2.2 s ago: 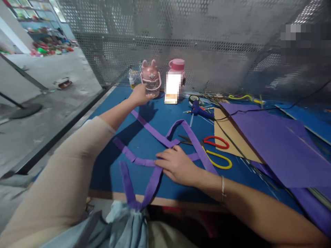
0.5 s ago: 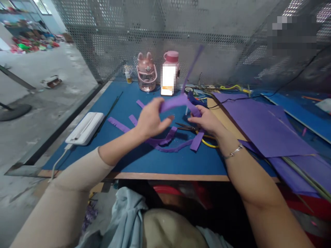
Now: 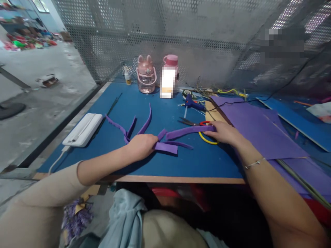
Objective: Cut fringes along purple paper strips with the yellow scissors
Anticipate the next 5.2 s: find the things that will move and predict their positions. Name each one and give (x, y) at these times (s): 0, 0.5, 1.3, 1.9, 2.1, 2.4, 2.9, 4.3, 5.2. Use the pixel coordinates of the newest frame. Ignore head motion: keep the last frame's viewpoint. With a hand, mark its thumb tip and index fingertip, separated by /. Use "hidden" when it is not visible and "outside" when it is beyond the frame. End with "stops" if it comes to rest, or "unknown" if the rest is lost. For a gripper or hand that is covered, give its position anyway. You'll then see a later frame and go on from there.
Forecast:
fringed purple paper strip: (129, 138) (153, 147) (138, 142) (137, 111) (153, 119) (143, 138) (151, 131) (150, 143) (148, 135)
plain purple paper strip: (150, 140) (154, 121) (150, 138) (145, 143) (148, 151) (150, 148) (146, 150) (153, 150) (148, 149)
plain purple paper strip: (186, 130) (182, 100) (156, 155) (164, 153) (172, 152) (164, 161) hidden (192, 158) (186, 140)
left hand: (154, 146)/(154, 146) (149, 107)/(148, 120) (149, 139)/(144, 143) (139, 111)/(140, 111) (149, 120)/(151, 118) (156, 136)/(157, 137) (150, 130)/(154, 129) (125, 143)/(120, 140) (135, 140)/(132, 136)
right hand: (203, 133)/(207, 129) (172, 123)/(174, 122) (172, 154)/(167, 144) (174, 139)/(172, 138) (174, 136)/(177, 134) (175, 135)/(162, 126) unknown

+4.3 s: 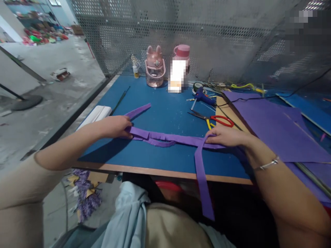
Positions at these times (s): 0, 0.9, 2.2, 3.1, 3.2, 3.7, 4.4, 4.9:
fringed purple paper strip: (158, 137) (156, 128) (160, 147) stops
plain purple paper strip: (160, 144) (155, 143) (176, 136) (166, 137) stops
plain purple paper strip: (199, 155) (195, 136) (170, 137) (170, 124) (169, 119) (158, 115) stops
left hand: (132, 135)/(128, 133) (142, 133)/(139, 129) (187, 168)/(202, 173) (174, 132)/(176, 128) (182, 134)/(181, 132) (173, 119)/(173, 130) (171, 113)/(172, 114) (167, 117)/(167, 116)
right hand: (203, 141)/(205, 144) (209, 137)/(206, 134) unknown

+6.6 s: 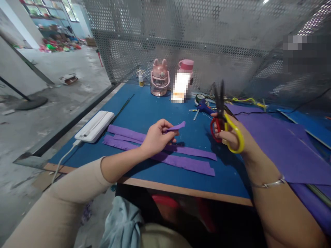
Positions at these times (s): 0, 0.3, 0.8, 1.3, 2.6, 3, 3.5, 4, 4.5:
yellow and red scissors: (224, 122) (225, 139) stops
blue glue gun: (205, 108) (205, 108) (205, 107) (211, 105) (203, 119) (203, 119) (201, 119) (220, 109) (206, 111)
plain purple paper strip: (165, 130) (165, 129) (167, 135) (172, 136) (173, 138) (173, 136) (171, 136) (170, 135) (167, 136)
left hand: (178, 132)/(171, 129) (175, 129)/(167, 126) (172, 125)/(172, 126) (179, 125)/(174, 127) (181, 127)/(176, 130) (178, 123)/(176, 124) (178, 123)/(176, 123) (176, 125)/(177, 123) (180, 127)/(180, 127)
right hand: (217, 134)/(212, 116) (226, 144)/(216, 135) (209, 114)/(207, 102) (210, 112)/(210, 103) (205, 125)/(206, 132) (204, 126)/(201, 127) (203, 124)/(206, 136) (218, 117)/(214, 113) (198, 125)/(194, 104)

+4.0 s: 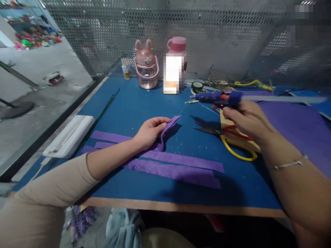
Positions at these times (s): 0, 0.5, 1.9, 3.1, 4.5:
yellow and red scissors: (224, 135) (224, 135) (224, 135) (224, 135) (233, 139)
blue glue gun: (222, 99) (205, 105) stops
plain purple paper strip: (162, 137) (157, 141) (160, 122) (156, 120) (151, 124)
left hand: (169, 125)/(170, 122) (172, 129)/(173, 128) (147, 128)/(148, 127) (173, 126)/(174, 117) (179, 141)/(181, 146)
right hand: (220, 110)/(214, 105) (196, 122)/(189, 96) (220, 114)/(219, 114) (200, 110)/(203, 121) (238, 144)/(229, 124)

